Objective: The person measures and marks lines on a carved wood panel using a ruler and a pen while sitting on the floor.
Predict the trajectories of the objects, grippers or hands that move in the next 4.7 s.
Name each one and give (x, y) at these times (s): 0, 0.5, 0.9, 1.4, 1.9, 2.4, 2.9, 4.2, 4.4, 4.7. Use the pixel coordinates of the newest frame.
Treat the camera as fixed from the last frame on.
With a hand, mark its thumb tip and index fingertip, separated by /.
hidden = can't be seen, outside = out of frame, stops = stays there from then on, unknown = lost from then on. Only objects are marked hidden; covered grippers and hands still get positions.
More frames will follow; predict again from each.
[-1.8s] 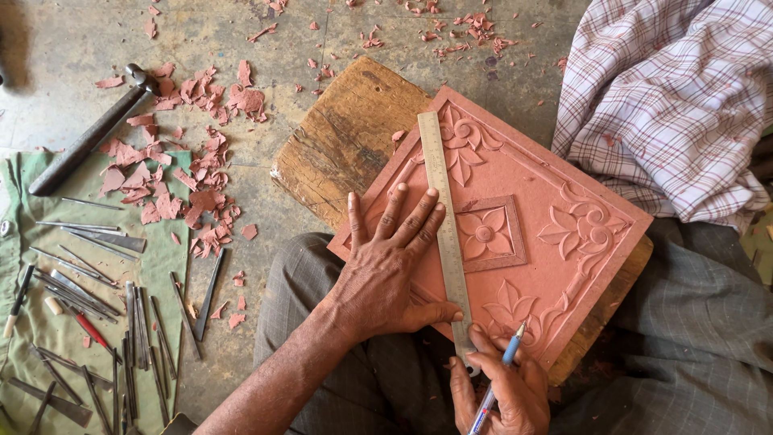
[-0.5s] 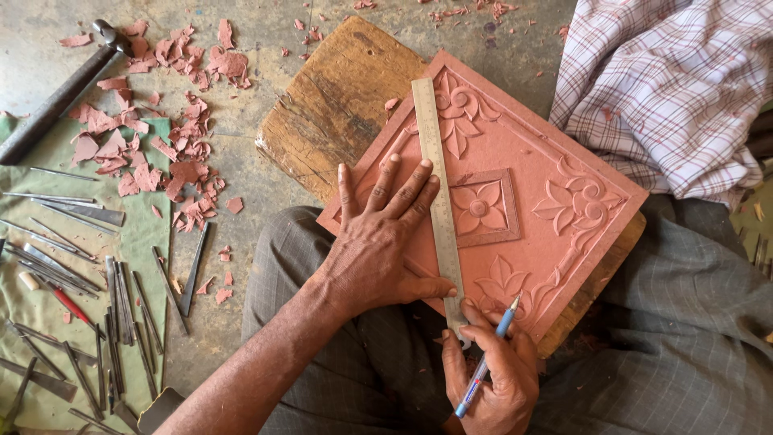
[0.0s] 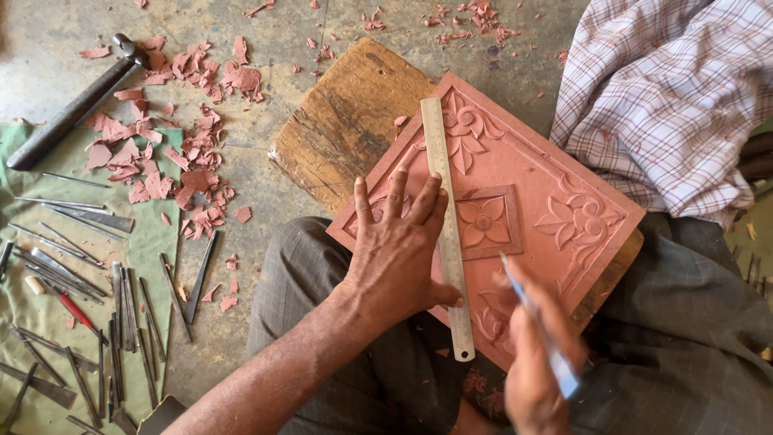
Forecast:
metal ruler: (448, 230) (444, 226) (445, 226) (445, 228) (446, 224) (445, 243) (415, 266) (552, 245) (571, 242) (580, 247)
blue pen: (539, 326) (509, 220) (500, 225) (508, 252) (508, 275) (489, 333) (475, 384) (603, 374) (584, 366) (607, 374)
carved reddish panel: (483, 222) (483, 222) (483, 222) (483, 222) (483, 222) (483, 222) (483, 222) (482, 212) (486, 201) (477, 207)
low wooden stool: (449, 203) (449, 203) (449, 203) (449, 203) (449, 203) (449, 203) (449, 203) (448, 190) (454, 180) (445, 188)
left hand: (451, 311)/(436, 192) (450, 308)/(438, 189) (452, 308)/(439, 188) (454, 312)/(440, 188) (451, 308)/(434, 188) (448, 323)/(425, 208) (339, 215)/(322, 180) (358, 59)/(324, 27) (386, 56)/(370, 44) (383, 72)/(350, 25)
right hand: (511, 299)/(501, 277) (485, 210)/(478, 196) (482, 213)/(473, 199) (489, 235)/(476, 228) (493, 255)/(479, 248) (458, 316)/(467, 289) (457, 373)/(462, 362) (578, 342)/(577, 355) (544, 329)/(557, 356) (560, 342)/(582, 341)

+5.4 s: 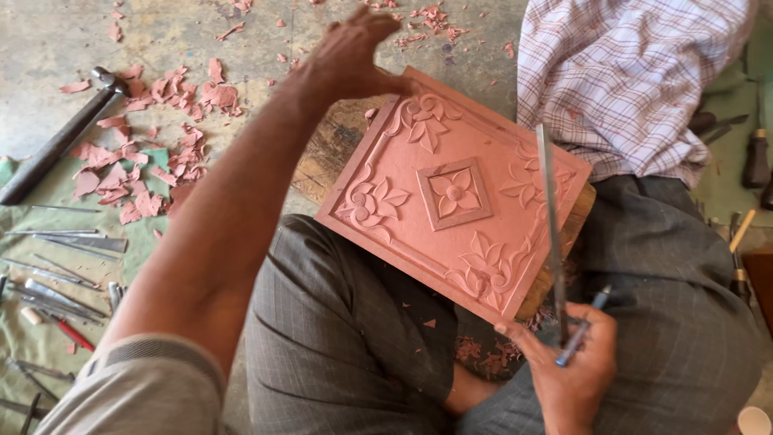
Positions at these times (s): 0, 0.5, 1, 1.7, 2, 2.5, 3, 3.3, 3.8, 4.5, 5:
metal ruler: (552, 230) (515, 190) (512, 130) (516, 80) (414, 72) (399, 80) (409, 76) (412, 71) (406, 74) (411, 66) (412, 65)
blue pen: (583, 326) (567, 273) (590, 187) (557, 192) (437, 182) (423, 179) (438, 196) (463, 226) (479, 218) (462, 196) (460, 197)
carved reddish panel: (454, 193) (457, 170) (453, 125) (440, 98) (444, 74) stops
low wooden stool: (435, 193) (426, 164) (419, 131) (415, 142) (416, 117) stops
left hand: (417, 90)/(397, 26) (391, 96)/(355, 79) (351, 66)/(309, 64) (357, 158)/(293, 150) (411, 128)/(381, 41) (414, 141)/(405, 50) (419, 110)/(404, 29) (417, 94)/(406, 18) (408, 141)/(411, 32) (418, 141)/(408, 21) (418, 140)/(409, 20)
right hand: (506, 320)/(562, 309) (504, 275)/(555, 267) (535, 210)/(576, 184) (520, 176)/(537, 177) (421, 186)/(420, 170) (393, 167)/(405, 164) (415, 186)/(427, 182) (430, 203)/(446, 206) (451, 195)/(463, 199) (425, 179)/(446, 182) (422, 182)/(440, 180)

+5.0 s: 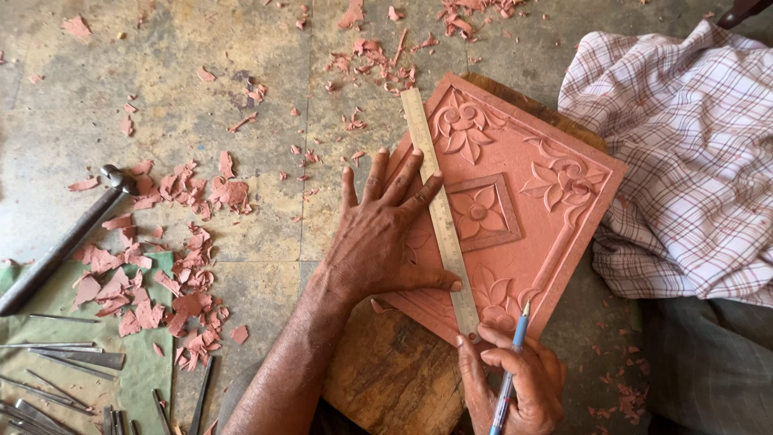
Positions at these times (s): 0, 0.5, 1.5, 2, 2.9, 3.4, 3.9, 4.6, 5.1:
blue pen: (511, 369) (509, 363) (509, 372) (509, 367) (508, 204) (502, 206) (509, 223) (511, 236) (511, 235)
right hand: (461, 344)/(484, 348) (463, 342)/(484, 348) (463, 344)/(484, 350) (466, 345)/(485, 351) (489, 197)/(471, 189) (484, 198)/(467, 189) (487, 211)/(474, 209) (489, 227)/(477, 213) (489, 226)/(477, 212)

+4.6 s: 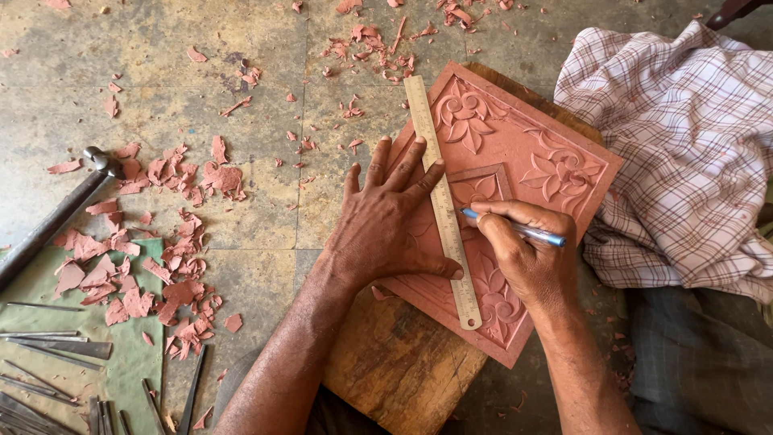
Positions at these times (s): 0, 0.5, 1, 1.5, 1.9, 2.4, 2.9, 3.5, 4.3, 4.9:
metal ruler: (442, 203) (443, 203) (442, 203) (442, 199) (489, 180) (496, 181) (493, 177) (492, 177) (494, 177) (497, 182)
blue pen: (512, 227) (512, 226) (513, 242) (554, 252) (561, 290) (554, 294) stops
left hand: (453, 288)/(440, 166) (453, 286)/(442, 166) (452, 286)/(442, 164) (460, 282)/(440, 160) (504, 256)/(481, 140) stops
right hand: (491, 218)/(479, 204) (491, 217)/(479, 203) (492, 230)/(483, 222) (534, 231)/(525, 216) (507, 279)/(528, 260) (509, 279)/(532, 260) (511, 274)/(530, 258) (505, 276)/(526, 258) (508, 277)/(530, 261) (508, 280)/(529, 264)

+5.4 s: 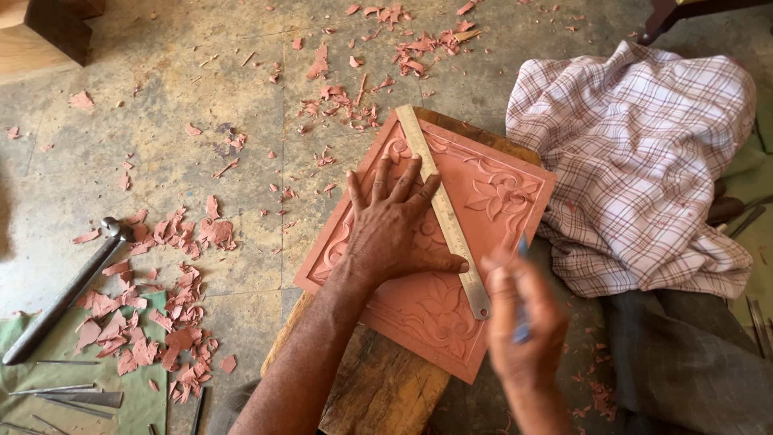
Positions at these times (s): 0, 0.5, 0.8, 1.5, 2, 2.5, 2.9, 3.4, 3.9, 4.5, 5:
metal ruler: (443, 214) (443, 211) (442, 210) (443, 212) (443, 213) (444, 215) (430, 226) (395, 228) (361, 246) (346, 252) (345, 250)
blue pen: (522, 288) (498, 198) (493, 196) (500, 214) (513, 243) (522, 258) (557, 313) (489, 324) (466, 332) (448, 346) (440, 346)
carved reddish panel: (429, 236) (429, 236) (429, 236) (429, 236) (429, 236) (429, 236) (431, 237) (425, 236) (423, 231) (412, 237) (412, 237)
left hand: (462, 281)/(436, 175) (460, 281)/(434, 176) (461, 281)/(434, 176) (462, 283)/(435, 176) (462, 285)/(435, 179) (464, 287)/(437, 180) (460, 294)/(419, 193) (434, 290)/(386, 195) (409, 300)/(350, 213) (399, 315)/(345, 223) (395, 311)/(340, 223)
right hand: (504, 267)/(495, 254) (487, 190)/(470, 186) (482, 188)/(466, 185) (477, 204)/(475, 213) (495, 230)/(485, 235) (501, 244)/(491, 250) (538, 297)/(532, 276) (448, 323)/(463, 298) (433, 328)/(444, 303) (414, 342)/(423, 316) (406, 343)/(413, 320)

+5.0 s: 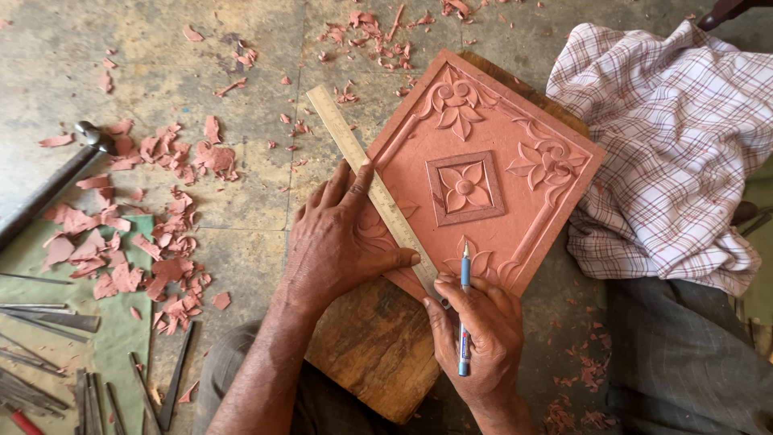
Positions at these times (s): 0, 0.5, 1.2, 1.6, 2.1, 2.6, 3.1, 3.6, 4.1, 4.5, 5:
metal ruler: (380, 197) (443, 188) (443, 188) (443, 188) (443, 188) (443, 188) (443, 188) (443, 188) (443, 188) (461, 221) (401, 239)
blue pen: (465, 311) (588, 238) (633, 226) (620, 285) (621, 301) (627, 324) (635, 304) (625, 193) (648, 263) (689, 303) (518, 272)
carved reddish panel: (464, 188) (464, 188) (493, 212) (487, 230) (488, 234) (482, 250) (481, 249) (484, 246) (488, 289) stops
low wooden stool: (434, 230) (434, 230) (453, 234) (447, 229) (447, 229) (443, 238) (444, 237) (443, 243) (448, 277) stops
left hand: (417, 268)/(364, 163) (416, 271)/(311, 181) (343, 214)/(283, 173) (350, 186)/(311, 136) (354, 183)/(320, 131) (353, 186)/(324, 131) (356, 187)/(326, 131) (356, 192)/(327, 139) (369, 208)/(348, 150) (432, 270)/(482, 212) (425, 318)/(416, 249)
right hand: (427, 302)/(440, 281) (533, 234)/(564, 201) (591, 205)/(637, 210) (578, 252)/(627, 266) (578, 260)/(629, 279) (569, 293)/(625, 308) (579, 279)/(628, 288) (574, 194)/(604, 184) (595, 249)/(631, 244) (696, 297)/(665, 275) (483, 277)/(470, 269)

